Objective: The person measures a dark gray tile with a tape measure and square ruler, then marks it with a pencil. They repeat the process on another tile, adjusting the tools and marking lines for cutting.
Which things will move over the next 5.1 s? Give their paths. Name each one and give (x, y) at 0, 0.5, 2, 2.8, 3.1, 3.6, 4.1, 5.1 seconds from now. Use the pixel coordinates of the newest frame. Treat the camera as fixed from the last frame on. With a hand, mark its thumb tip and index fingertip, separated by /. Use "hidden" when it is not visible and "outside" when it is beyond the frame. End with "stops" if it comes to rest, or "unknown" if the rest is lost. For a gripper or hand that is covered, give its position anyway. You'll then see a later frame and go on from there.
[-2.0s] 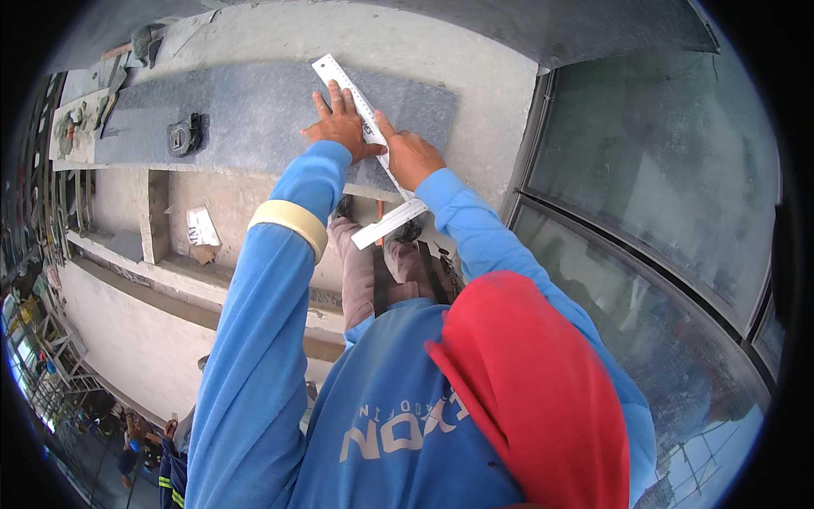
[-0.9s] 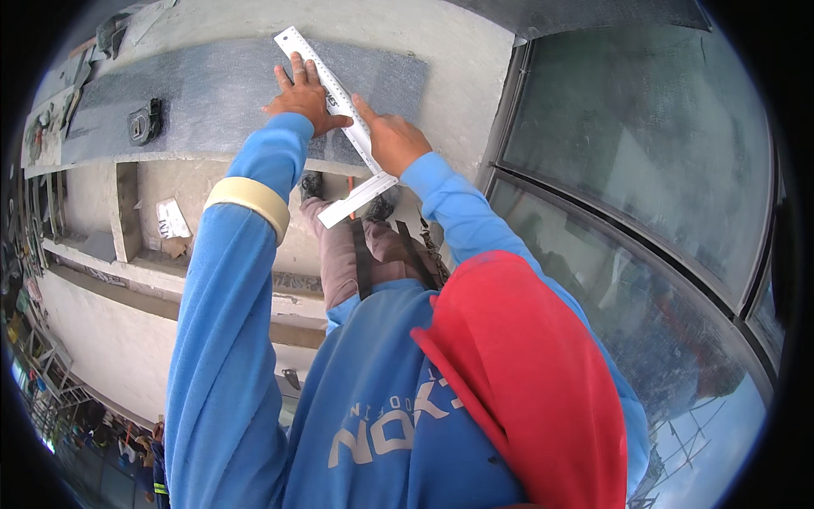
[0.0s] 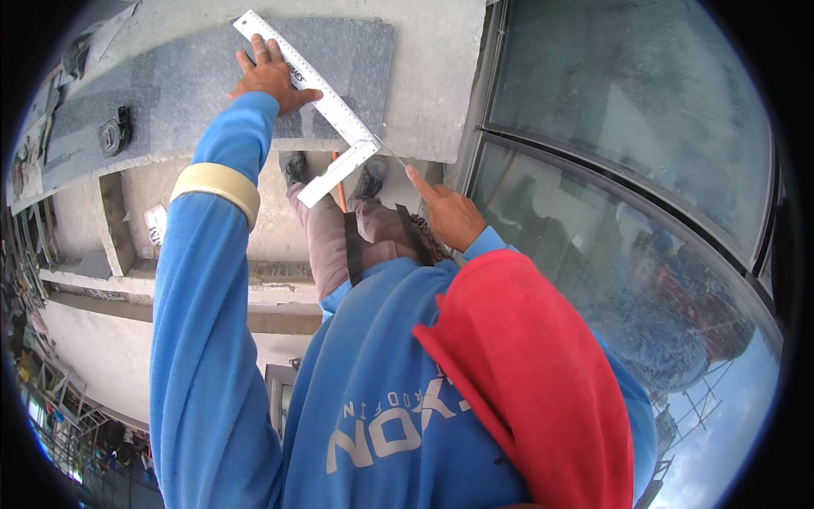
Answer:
metal L-shaped square ruler: (320, 92) (318, 92) (311, 95) (311, 86) (305, 91) (315, 89) (312, 87) (130, 276)
thin pointed metal blade: (398, 158) (356, 111) (382, 154) hidden hidden (462, 238) (392, 122) (157, 208)
left hand: (316, 94)/(273, 42) (314, 95)/(271, 41) (309, 98)/(262, 44) (318, 100)/(269, 45) (310, 91)/(273, 44) (315, 96)/(270, 41) (321, 111)/(278, 74) (194, 273)/(184, 274)
right hand: (434, 204)/(412, 169) (400, 165)/(371, 125) (413, 196)/(391, 159) (370, 136)/(345, 96) (307, 77)/(293, 44) (485, 264)/(466, 233) (349, 149)/(366, 141) (180, 243)/(180, 216)

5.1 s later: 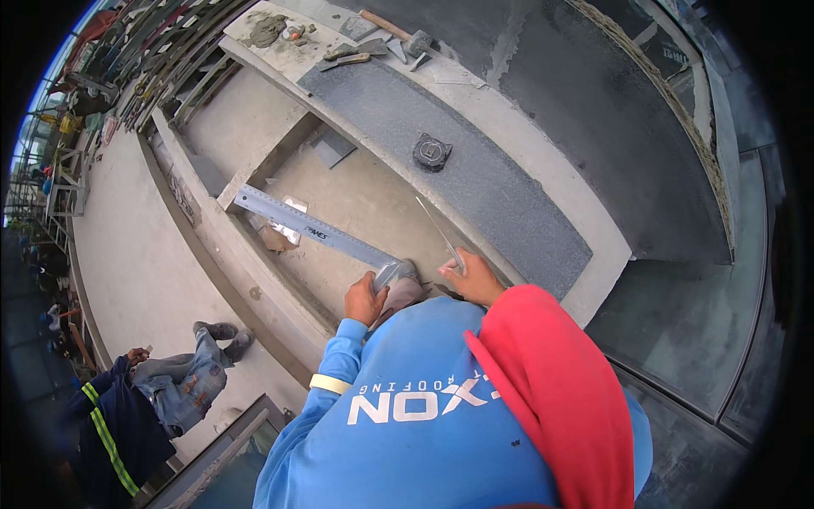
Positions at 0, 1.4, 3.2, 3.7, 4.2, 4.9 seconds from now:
metal L-shaped square ruler: (326, 234) (189, 214) (205, 278) (219, 277) (208, 276) (215, 256)
thin pointed metal blade: (443, 235) (212, 70) (166, 170) (164, 170) stops
left hand: (386, 290)/(374, 282) (234, 213)/(229, 220) (226, 226)/(231, 235) (238, 223)/(246, 231) (229, 224)/(237, 232) (236, 213)/(242, 220)
right hand: (442, 270)/(447, 255) (226, 75)/(217, 64) (171, 151)/(170, 157) (167, 155)/(167, 160) stops

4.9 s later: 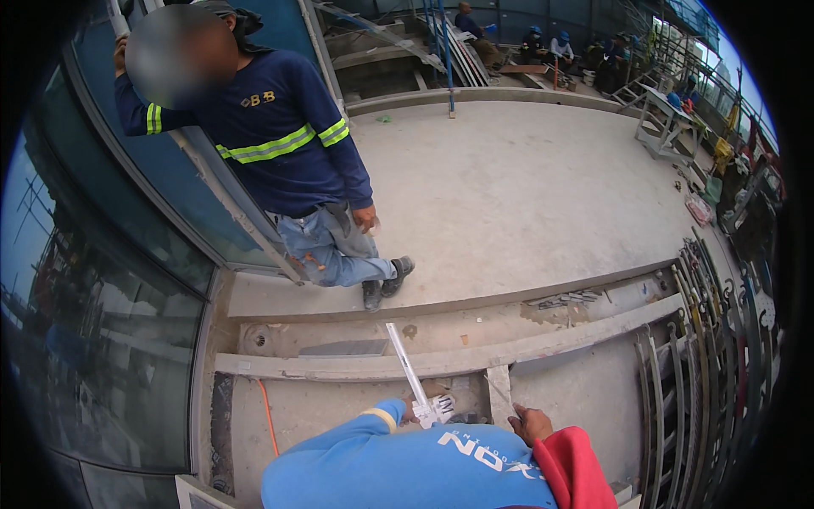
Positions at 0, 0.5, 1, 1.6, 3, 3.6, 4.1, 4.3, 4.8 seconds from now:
metal L-shaped square ruler: (408, 369) (396, 363) (349, 373) (426, 380) (500, 309) (666, 358) (678, 457) (678, 481) outside
thin pointed metal blade: (504, 396) (493, 394) (508, 406) (493, 395) (597, 467) outside outside outside outside
left hand: (419, 421)/(413, 417) (410, 417)/(400, 414) (382, 358)/(388, 366) (404, 427)/(390, 419) (490, 354)/(483, 346) (627, 383)/(629, 374) (653, 443)/(656, 439) (668, 457)/(668, 456) (663, 492)/(664, 488)
right hand: (511, 420)/(516, 407) (503, 420)/(507, 407) (513, 424)/(519, 413) (502, 419)/(505, 406) (585, 473)/(586, 473) outside outside (628, 504)/outside (635, 507)/outside

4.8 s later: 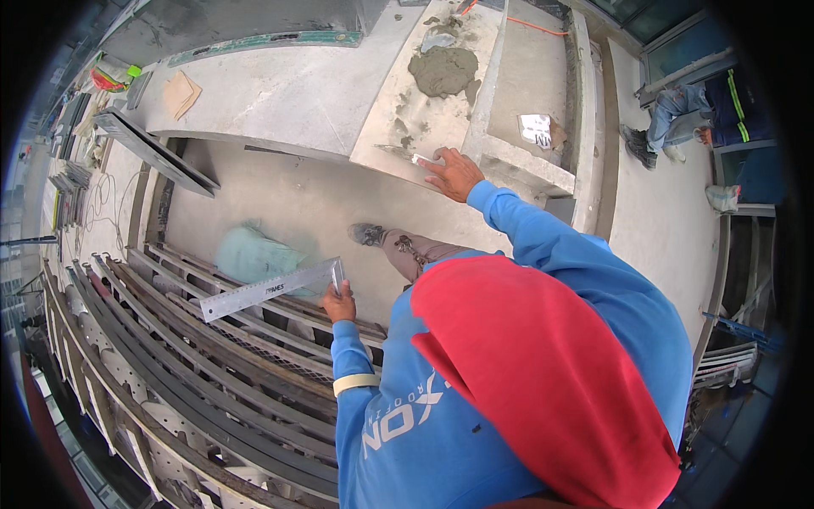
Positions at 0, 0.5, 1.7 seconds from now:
metal L-shaped square ruler: (275, 288) (222, 286) (44, 191)
left hand: (345, 281)/(345, 287) (269, 276)/(266, 281) (64, 212)/(63, 214)
right hand: (430, 181)/(426, 164) (235, 168)/(223, 150) (50, 194)/(53, 192)

